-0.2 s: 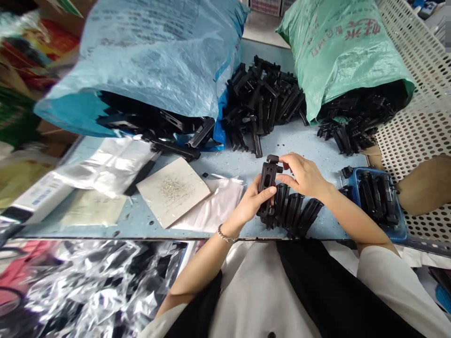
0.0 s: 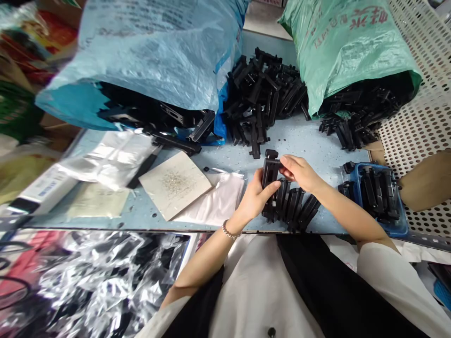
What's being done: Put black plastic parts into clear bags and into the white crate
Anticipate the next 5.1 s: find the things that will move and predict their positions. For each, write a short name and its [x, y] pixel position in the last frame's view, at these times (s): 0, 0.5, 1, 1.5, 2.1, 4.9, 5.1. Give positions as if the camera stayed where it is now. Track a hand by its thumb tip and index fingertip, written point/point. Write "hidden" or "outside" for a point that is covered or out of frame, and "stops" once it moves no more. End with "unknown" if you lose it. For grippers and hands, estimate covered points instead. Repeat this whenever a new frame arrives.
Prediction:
black plastic part: [280, 201] [280, 201] [280, 201] [280, 201] [280, 201] [280, 201] [262, 193]
black plastic part: [270, 178] [264, 183] [259, 195] [258, 220] [234, 208] hidden hidden
black plastic part: [312, 213] [311, 207] [310, 204] [302, 212] stops
left hand: [278, 180]/[271, 176] [272, 179]/[270, 178] [259, 184]/[258, 183] [243, 208]/[246, 209] [217, 200]/[213, 198] [224, 202]/[226, 205] [217, 199]/[218, 201]
right hand: [281, 156]/[280, 170] [263, 215]/[271, 211] [315, 199]/[316, 199] [272, 229]/[269, 215] [250, 210]/[243, 225] unknown

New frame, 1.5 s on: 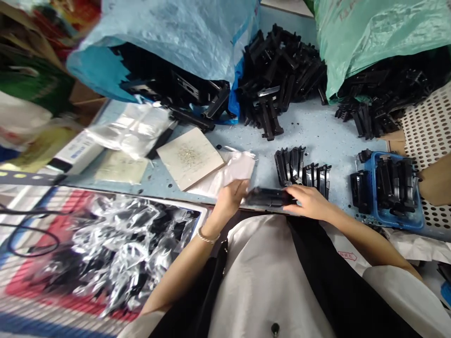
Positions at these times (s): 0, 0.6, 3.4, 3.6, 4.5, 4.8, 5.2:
black plastic part: [283, 166] [283, 166] [283, 166] [277, 170] [242, 191] [236, 184] [81, 260]
black plastic part: [268, 197] [245, 183] hidden hidden hidden hidden hidden
clear plastic bag: hidden hidden [239, 170] [235, 173] [230, 174] [234, 183] [62, 257]
left hand: [253, 184]/[255, 187] [229, 176]/[225, 174] [235, 179]/[236, 182] [228, 175]/[229, 178] [212, 185]/[216, 166] [244, 206]/[252, 187] [101, 253]/[103, 252]
right hand: [281, 206]/[279, 194] [260, 186]/[253, 201] unknown

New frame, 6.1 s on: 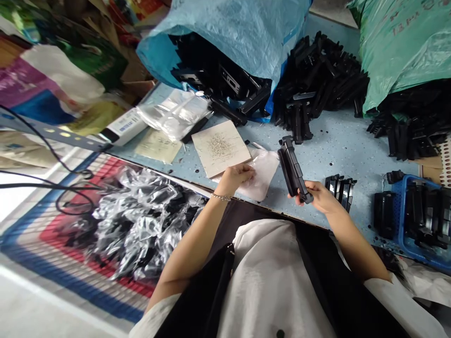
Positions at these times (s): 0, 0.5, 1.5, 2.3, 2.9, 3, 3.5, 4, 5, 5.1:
black plastic part: [294, 170] [282, 182] [265, 188] hidden hidden hidden hidden hidden hidden hidden
black plastic part: [333, 189] [333, 189] [333, 189] [331, 199] [300, 173] [293, 173] [274, 188] [269, 185] hidden hidden
left hand: [256, 173]/[250, 174] [255, 176]/[247, 174] [257, 197]/[274, 182] [156, 214]/[163, 213] [255, 170]/[253, 171] [253, 171]/[249, 169] [247, 172]/[249, 171] [254, 183]/[267, 169] [157, 192]/[154, 197] [185, 189]/[181, 194]
right hand: [296, 190]/[292, 192] [287, 199]/[281, 203] [267, 196]/[269, 202] [335, 182]/[322, 182] [301, 189]/[299, 190] [293, 190]/[291, 194] [280, 200]/[284, 200] [270, 191]/[269, 194] [309, 196]/[302, 192] [337, 192]/[325, 184]

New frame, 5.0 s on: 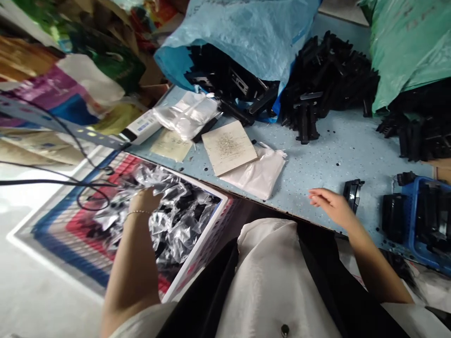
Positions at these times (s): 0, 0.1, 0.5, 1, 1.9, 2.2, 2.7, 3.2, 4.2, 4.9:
black plastic part: [352, 196] [352, 196] [338, 194] [276, 179] [283, 179] [263, 184] [97, 198] hidden hidden hidden
clear plastic bag: [261, 172] [261, 172] [266, 171] [265, 172] [277, 170] [269, 177] [99, 198] hidden hidden hidden
left hand: [170, 188]/[167, 192] [195, 186]/[192, 191] [267, 174]/[265, 177] [253, 172]/[258, 171] [262, 195]/[274, 178] [279, 218]/[290, 202] [139, 186]/[138, 190] [270, 167]/[271, 165] [316, 164]/[320, 175] [325, 166]/[318, 172]
right hand: [315, 196]/[308, 192] [344, 192]/[332, 185] [350, 191]/[342, 188] [281, 195]/[283, 196] [284, 194]/[282, 195] [275, 202]/[276, 202] [276, 201]/[273, 197] [292, 194]/[289, 193] [331, 170]/[325, 167] [319, 193]/[319, 194]

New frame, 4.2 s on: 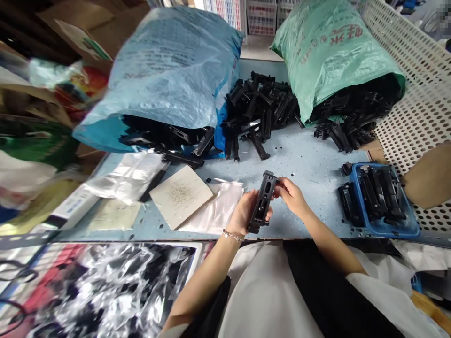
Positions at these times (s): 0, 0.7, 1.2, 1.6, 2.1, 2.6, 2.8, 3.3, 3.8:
black plastic part: [263, 201] [263, 200] [263, 194] [260, 191] [281, 204] stops
black plastic part: [259, 146] [259, 146] [259, 146] [259, 146] [258, 144] [256, 178] [262, 192] [254, 182] [279, 205]
left hand: [255, 189]/[268, 194] [268, 186]/[270, 190] [267, 182]/[271, 187] [265, 178]/[268, 184] [283, 194]/[280, 187] [259, 173]/[254, 160] [266, 187]/[263, 167] [256, 179]/[255, 164] [272, 202]/[276, 188]
right hand: [276, 186]/[273, 184] [273, 211]/[276, 210] [269, 219]/[276, 219] [268, 213]/[272, 217] [263, 155]/[269, 152] [268, 178]/[270, 175] [270, 173]/[276, 179] [262, 206]/[268, 209] [260, 126]/[264, 129]

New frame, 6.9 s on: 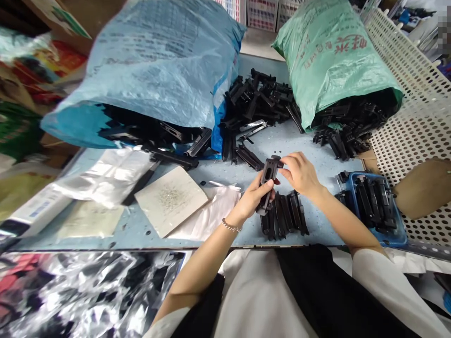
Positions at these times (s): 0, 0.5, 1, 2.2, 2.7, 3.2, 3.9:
black plastic part: [298, 213] [298, 213] [298, 213] [298, 213] [309, 217] [310, 209] [310, 209]
black plastic part: [268, 184] [257, 194] [261, 216] hidden [266, 211] stops
black plastic part: [249, 157] [249, 157] [248, 158] [258, 202] [243, 212] [252, 264] [237, 219]
left hand: [274, 179]/[275, 176] [258, 183]/[264, 191] [258, 209]/[252, 199] [258, 191]/[268, 192] [248, 202]/[251, 205] [258, 232]/[264, 253] [213, 213]/[213, 213]
right hand: [278, 171]/[279, 168] [258, 221]/[265, 217] [255, 168]/[259, 159] [263, 229]/[271, 216] [296, 215]/[297, 210] [278, 236]/[266, 230] [253, 224]/[244, 238]

